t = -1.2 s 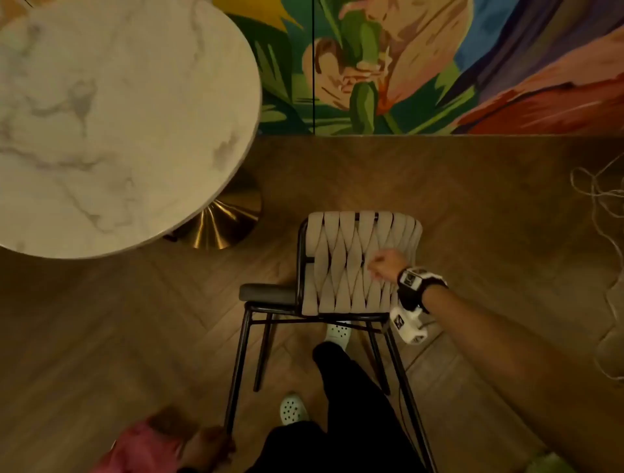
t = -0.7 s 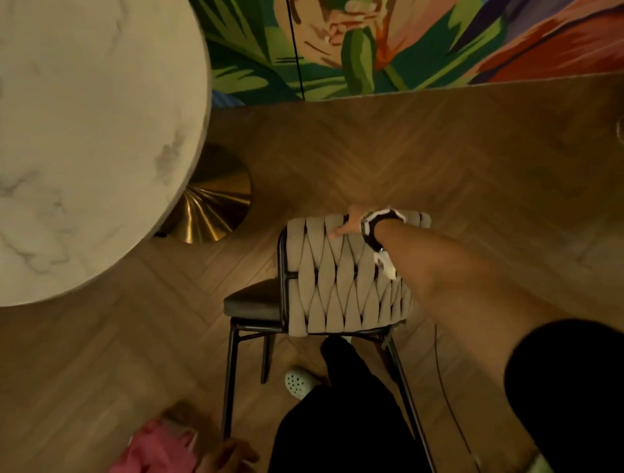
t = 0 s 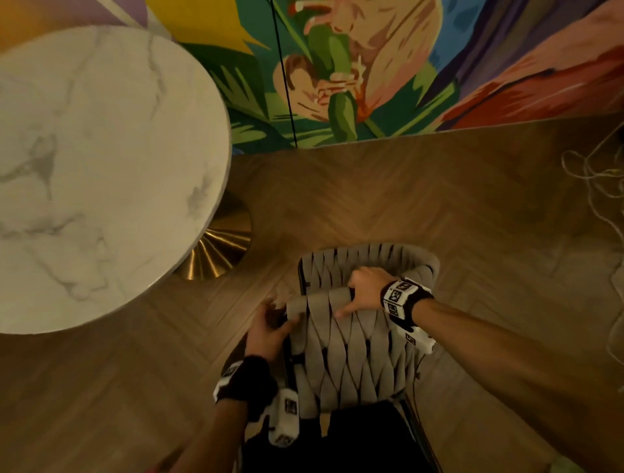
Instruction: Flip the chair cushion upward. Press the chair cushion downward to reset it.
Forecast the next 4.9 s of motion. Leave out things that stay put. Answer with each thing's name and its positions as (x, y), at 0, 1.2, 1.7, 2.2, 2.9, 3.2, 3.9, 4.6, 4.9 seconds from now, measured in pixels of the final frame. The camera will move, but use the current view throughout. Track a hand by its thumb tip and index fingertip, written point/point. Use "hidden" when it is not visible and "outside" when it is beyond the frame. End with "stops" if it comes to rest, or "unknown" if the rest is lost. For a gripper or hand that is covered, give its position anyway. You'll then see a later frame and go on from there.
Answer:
gray cushioned chair with woven backrest: (341, 336) (329, 283) (341, 290) (355, 266) (354, 226) (333, 178) (335, 153) (328, 132) (320, 151)
left hand: (297, 316)/(280, 301) (280, 397)/(283, 386) (241, 379)/(248, 386) (286, 463)/(296, 468) (332, 330)/(337, 332) (298, 263)/(299, 273) (277, 316)/(283, 320) (261, 296)/(270, 300) unknown
right hand: (333, 319)/(364, 301) (391, 351)/(389, 361) (430, 373)/(430, 384) (454, 301)/(454, 306) (429, 303)/(432, 302) (405, 248)/(404, 252) (415, 178)/(423, 183) (315, 221)/(308, 206) unknown

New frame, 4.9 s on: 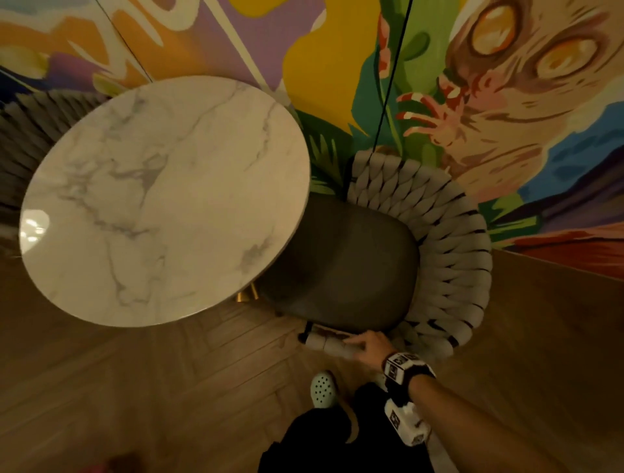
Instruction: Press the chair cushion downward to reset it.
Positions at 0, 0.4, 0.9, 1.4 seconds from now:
gray cushioned chair with woven backrest: (378, 252) (356, 281) (357, 269) (361, 252)

